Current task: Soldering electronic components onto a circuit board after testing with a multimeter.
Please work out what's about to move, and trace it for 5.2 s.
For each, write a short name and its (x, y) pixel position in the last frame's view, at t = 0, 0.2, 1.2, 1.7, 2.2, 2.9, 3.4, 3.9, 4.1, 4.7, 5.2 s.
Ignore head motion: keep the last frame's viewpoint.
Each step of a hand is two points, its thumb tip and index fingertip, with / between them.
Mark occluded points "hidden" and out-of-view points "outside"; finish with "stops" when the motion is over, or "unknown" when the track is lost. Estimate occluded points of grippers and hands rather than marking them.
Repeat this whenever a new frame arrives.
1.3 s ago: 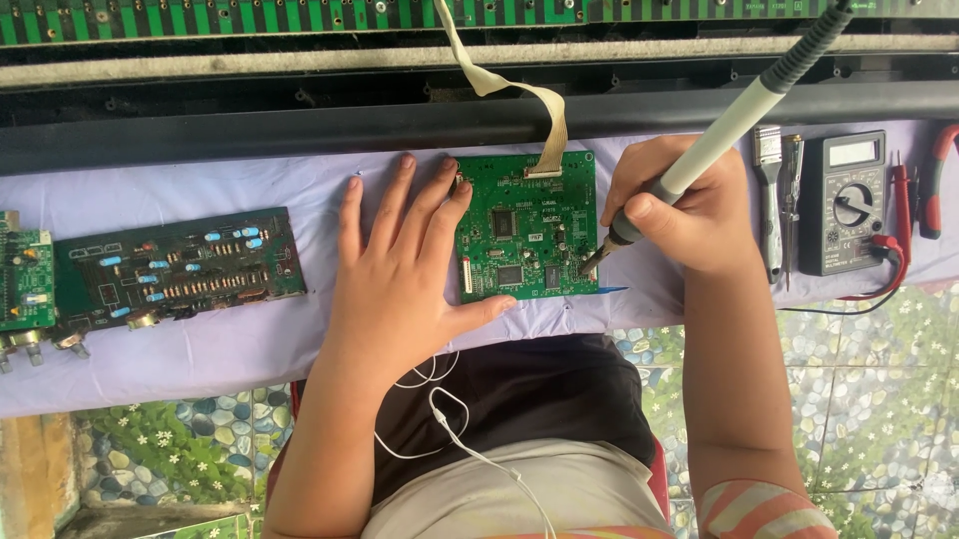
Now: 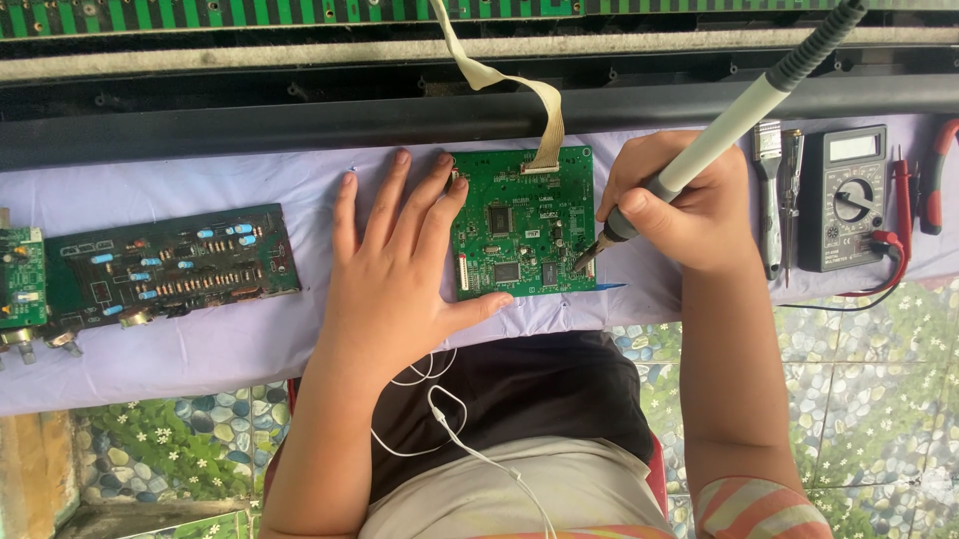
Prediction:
right hand: (623, 193)/(618, 199) (622, 189)/(617, 200) (629, 187)/(625, 191) (629, 192)/(624, 190) (629, 190)/(628, 191) (629, 190)/(626, 189) (632, 188)/(628, 190) (628, 193)/(622, 195) (632, 190)/(626, 191) (630, 187)/(630, 188) (634, 178)/(632, 183)

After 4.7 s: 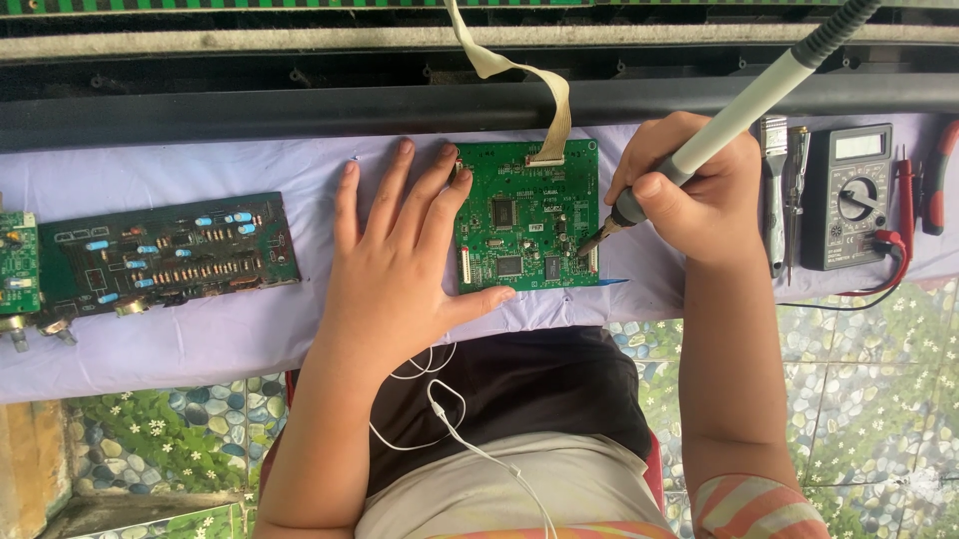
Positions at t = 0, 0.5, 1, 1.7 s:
white and gray soldering iron: (728, 117) (733, 113) (736, 115) (758, 122)
right hand: (637, 179)/(635, 181) (642, 169)/(638, 176) (644, 169)/(640, 179) (669, 165)/(663, 182)

